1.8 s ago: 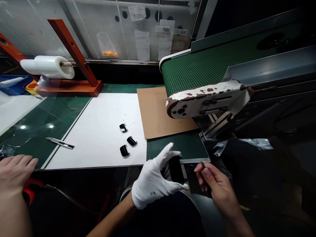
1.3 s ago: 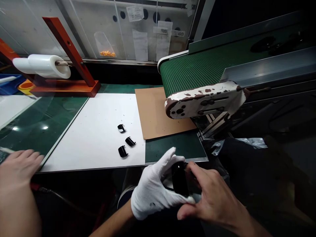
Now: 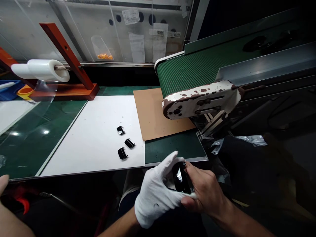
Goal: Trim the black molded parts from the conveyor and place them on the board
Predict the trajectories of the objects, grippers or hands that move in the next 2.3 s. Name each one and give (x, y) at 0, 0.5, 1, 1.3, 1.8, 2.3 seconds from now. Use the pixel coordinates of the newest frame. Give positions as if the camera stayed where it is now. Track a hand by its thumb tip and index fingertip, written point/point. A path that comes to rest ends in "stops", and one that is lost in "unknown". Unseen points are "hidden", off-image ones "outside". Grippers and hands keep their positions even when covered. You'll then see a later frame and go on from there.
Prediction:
trimming knife with cream handle: hidden hidden hidden (198, 173) (193, 197) (187, 201)
glossy black molded part: (181, 178) (180, 174) (175, 170) (172, 172) (166, 175) (148, 166)
left hand: (193, 198)/(179, 152) (193, 192)/(177, 153) (188, 185)/(174, 153) (185, 197)/(171, 148) (169, 201)/(165, 149) (134, 176)/(147, 149)
right hand: (184, 207)/(179, 170) (184, 199)/(177, 173) (179, 189)/(176, 176) (211, 195)/(188, 175) (196, 173)/(182, 172) (191, 173)/(178, 174)

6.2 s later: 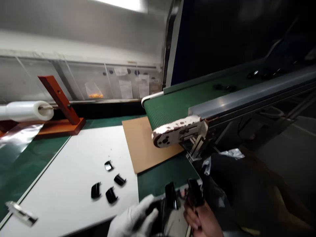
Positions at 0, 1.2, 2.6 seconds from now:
trimming knife with cream handle: (189, 229) (176, 212) (184, 191)
glossy black molded part: (171, 196) (155, 199) (159, 207)
glossy black molded part: (195, 192) (176, 187) (177, 193)
black plastic runner: (182, 194) (165, 184) (166, 194)
left hand: (152, 214)/(154, 195) (166, 204)/(153, 172) (168, 213)/(164, 177)
right hand: (189, 198)/(188, 198) (175, 188)/(173, 195) (172, 190)/(169, 193)

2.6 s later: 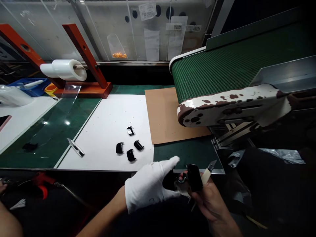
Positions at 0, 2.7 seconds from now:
trimming knife with cream handle: (204, 180) (208, 185)
glossy black molded part: (170, 181) (160, 139)
glossy black molded part: (194, 178) (184, 182)
black plastic runner: (182, 178) (198, 179)
left hand: (180, 193)/(182, 158) (174, 192)/(168, 155)
right hand: (189, 175)/(184, 174) (196, 178)/(193, 186)

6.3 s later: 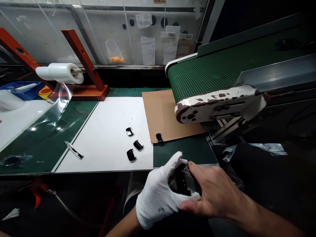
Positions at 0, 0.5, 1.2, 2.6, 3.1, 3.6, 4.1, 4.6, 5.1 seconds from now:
trimming knife with cream handle: hidden hidden hidden (190, 212) (193, 197) (195, 187) hidden hidden hidden
glossy black molded part: (159, 138) (159, 138) (159, 138) (159, 138) (159, 138) (165, 143) (184, 172) stops
glossy black molded part: (182, 180) (181, 178) (179, 175) (110, 155) stops
left hand: (194, 197)/(181, 152) (196, 192)/(180, 153) (192, 188)/(177, 151) (117, 157)/(114, 147) (162, 147)/(156, 128) (172, 151)/(163, 127) (196, 194)/(179, 142) (199, 201)/(182, 144) (194, 195)/(179, 144)
right hand: (180, 207)/(188, 179) (182, 202)/(185, 172) (181, 198)/(188, 178) (175, 224)/(179, 223) unknown

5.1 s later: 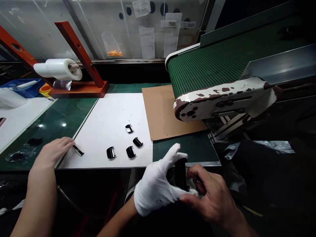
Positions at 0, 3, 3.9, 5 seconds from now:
glossy black molded part: hidden (200, 163) (189, 156) (184, 173)
glossy black molded part: hidden hidden (221, 161) (214, 171)
black plastic runner: hidden hidden (204, 158) (197, 169)
left hand: (191, 196)/(177, 144) (197, 167)/(204, 162) (180, 174)/(175, 140) (195, 183)/(190, 148)
right hand: (181, 199)/(190, 184) (210, 170)/(198, 163) (206, 160)/(204, 160) (204, 166)/(198, 167)

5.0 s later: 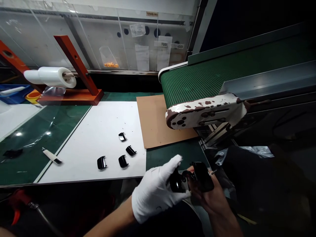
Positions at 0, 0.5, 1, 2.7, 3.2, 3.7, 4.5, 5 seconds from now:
trimming knife with cream handle: hidden hidden hidden (205, 186) (202, 185) (199, 183) (181, 184) hidden
glossy black molded part: (176, 181) (178, 188) (178, 192) (155, 139) stops
glossy black molded part: (203, 176) (196, 182) (198, 182) (185, 182) (180, 186) (176, 189) (170, 181) (166, 175)
black plastic runner: (188, 176) (187, 182) (188, 186) (194, 185) hidden hidden hidden hidden
left hand: (186, 190)/(181, 155) (198, 208)/(176, 166) (197, 209)/(181, 171) unknown
right hand: (193, 172)/(189, 174) (187, 185)/(180, 188) (191, 187)/(184, 184) (194, 181)/(190, 181) unknown

